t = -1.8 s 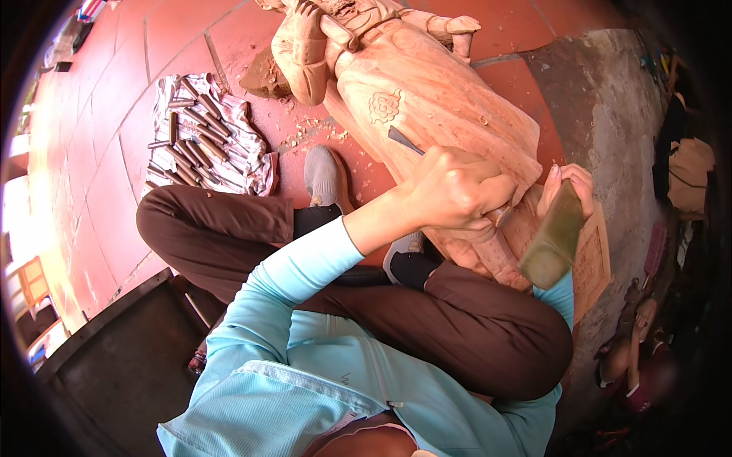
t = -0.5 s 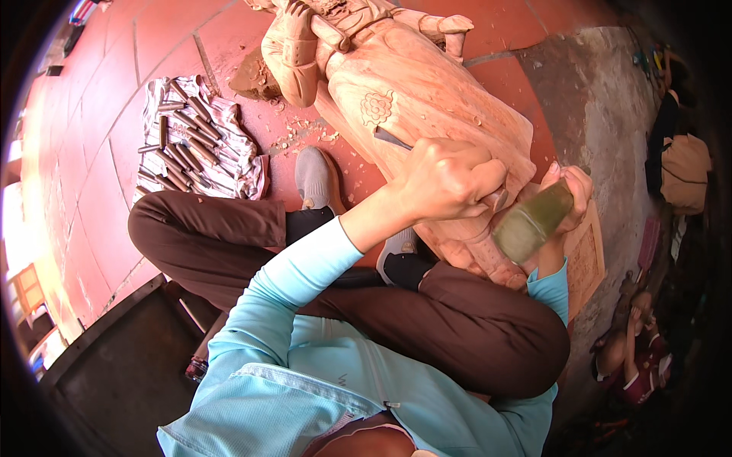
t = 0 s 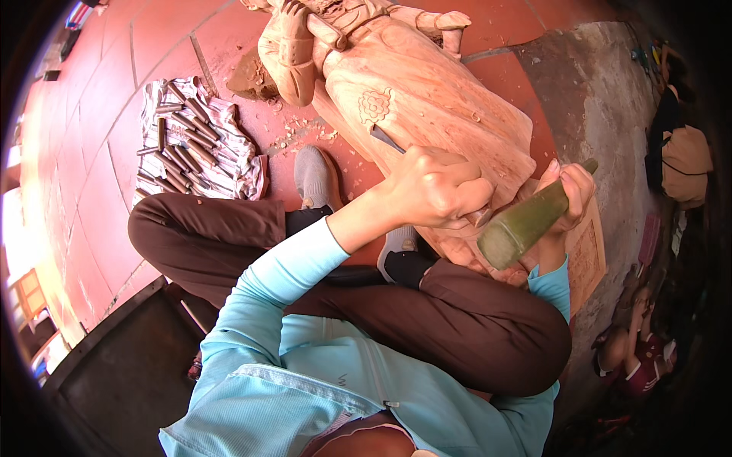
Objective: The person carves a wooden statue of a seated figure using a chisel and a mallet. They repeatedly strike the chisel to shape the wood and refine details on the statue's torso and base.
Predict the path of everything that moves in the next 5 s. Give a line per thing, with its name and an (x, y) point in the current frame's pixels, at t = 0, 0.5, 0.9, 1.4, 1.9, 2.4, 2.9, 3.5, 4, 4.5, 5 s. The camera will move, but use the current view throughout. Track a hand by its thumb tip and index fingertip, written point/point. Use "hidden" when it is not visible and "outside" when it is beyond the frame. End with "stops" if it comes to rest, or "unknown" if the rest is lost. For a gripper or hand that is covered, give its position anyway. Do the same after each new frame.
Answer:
flat chisel with wooden handle: (421, 168) (411, 174) (405, 181) (397, 180) (394, 180) (398, 181) (402, 178) (392, 187) (391, 186) (385, 186) (376, 184)
green tapered mallet: (532, 218) (525, 227) (539, 253) (524, 258) (517, 244) (516, 246) (521, 257) (512, 254) (517, 267) (506, 260) (498, 247)
left hand: (480, 202)/(464, 194) (462, 220)/(447, 211) (455, 217)/(436, 221) (444, 226)/(425, 225) (440, 225)/(415, 230) (443, 232)/(427, 231) (447, 225)/(429, 223) (435, 228)/(414, 233) (433, 229)/(397, 237) (418, 243)/(388, 237) (410, 239)/(376, 237)
right hand: (562, 168)/(575, 187) (556, 176)/(560, 200) (547, 185)/(553, 221) (541, 193)/(540, 234) (541, 186)/(530, 218) (541, 186)/(539, 213) (541, 192)/(540, 227) (534, 192)/(531, 226) (533, 198)/(531, 241) (527, 205)/(508, 248) (514, 205)/(485, 247)

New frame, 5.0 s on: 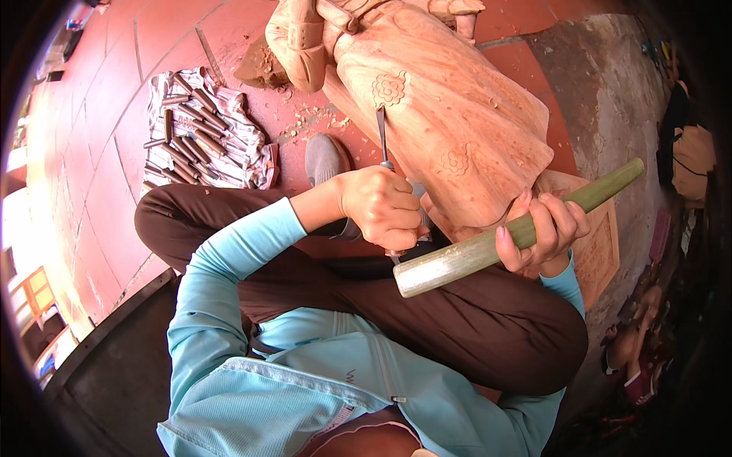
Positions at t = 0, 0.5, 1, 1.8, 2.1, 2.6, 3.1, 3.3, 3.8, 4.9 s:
flat chisel with wooden handle: (388, 171) (357, 179) (301, 143) (369, 181) (445, 157) (443, 118) (445, 123) (447, 122) (446, 124) (433, 136)
green tapered mallet: (515, 234) (515, 231) (516, 213) (535, 156) (558, 134) (625, 127) (595, 140) (591, 140) (582, 157) (566, 203)
left hand: (423, 228)/(389, 226) (396, 225)/(379, 223) (352, 142)/(383, 114) (438, 186)/(426, 167) (518, 189)/(507, 163) (526, 113)/(500, 112) (521, 140)/(501, 127) (522, 139)/(502, 126) (520, 148)/(500, 129) (494, 171)/(480, 152)
right hand: (529, 191)/(502, 235) (523, 192)/(492, 231) (528, 180)/(513, 199) (549, 202)/(563, 154) (548, 199)/(570, 147) (571, 162)/(595, 125) (578, 156)/(600, 123) (582, 163)/(603, 131) (582, 160)/(606, 134) (574, 158)/(592, 147)

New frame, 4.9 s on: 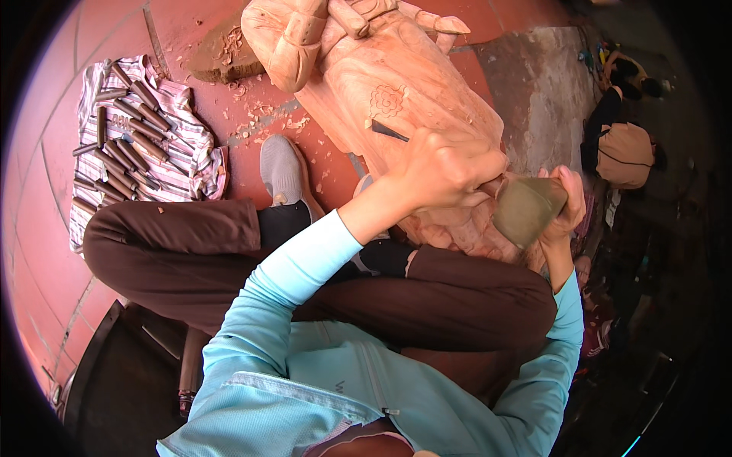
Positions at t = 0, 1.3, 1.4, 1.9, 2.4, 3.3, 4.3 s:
flat chisel with wooden handle: (431, 151) (429, 141) (433, 146) (417, 160) (401, 154) (405, 170) (397, 174)
green tapered mallet: (534, 208) (534, 186) (545, 214) (507, 213) (484, 213) (512, 253) (509, 253)
left hand: (482, 184)/(479, 170) (490, 156)/(487, 151) (485, 171)/(483, 160) (465, 196)/(460, 192) (447, 197)/(443, 192) (434, 222)/(434, 210) (432, 223)/(430, 213)
right hand: (538, 172)/(561, 170) (542, 162)/(566, 158) (540, 163)/(563, 161) (529, 167)/(543, 185) (504, 171)/(511, 189) (509, 191)/(536, 220) (508, 190)/(539, 220)

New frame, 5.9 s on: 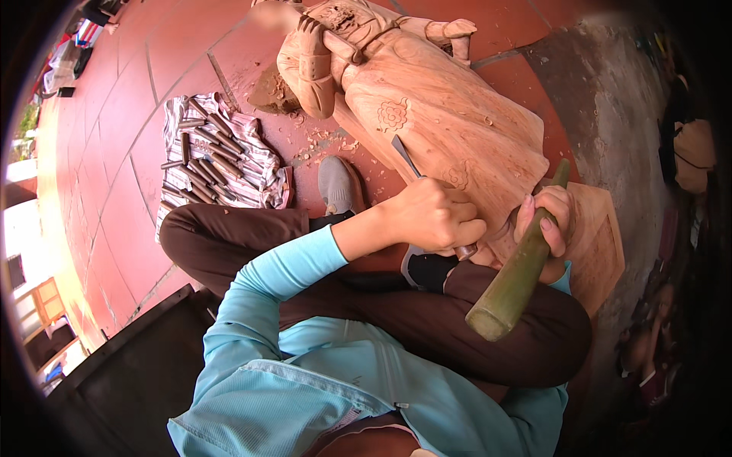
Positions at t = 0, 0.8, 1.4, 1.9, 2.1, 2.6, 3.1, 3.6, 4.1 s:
flat chisel with wooden handle: (427, 186) (379, 191) (409, 240) (371, 216) (401, 230) (397, 208) (422, 203) (421, 178) (417, 180)
green tapered mallet: (522, 262) (514, 254) (511, 246) (513, 248) (511, 247) (507, 248) (514, 249) (511, 251) (517, 259)
left hand: (458, 240)/(458, 227) (419, 193)/(428, 150) (454, 242)/(477, 205) (420, 203)/(410, 145) (455, 245)/(474, 203) (457, 242)/(454, 222) (464, 251)/(464, 233) (465, 227)/(463, 211) (452, 235)/(451, 218)
right hand: (531, 195)/(543, 215) (531, 199)/(537, 216) (526, 197)/(533, 205) (528, 194)/(534, 206) (534, 193)/(539, 205) (512, 203)/(525, 206) (525, 188)/(535, 198) (525, 190)/(536, 203) (528, 194)/(540, 207)

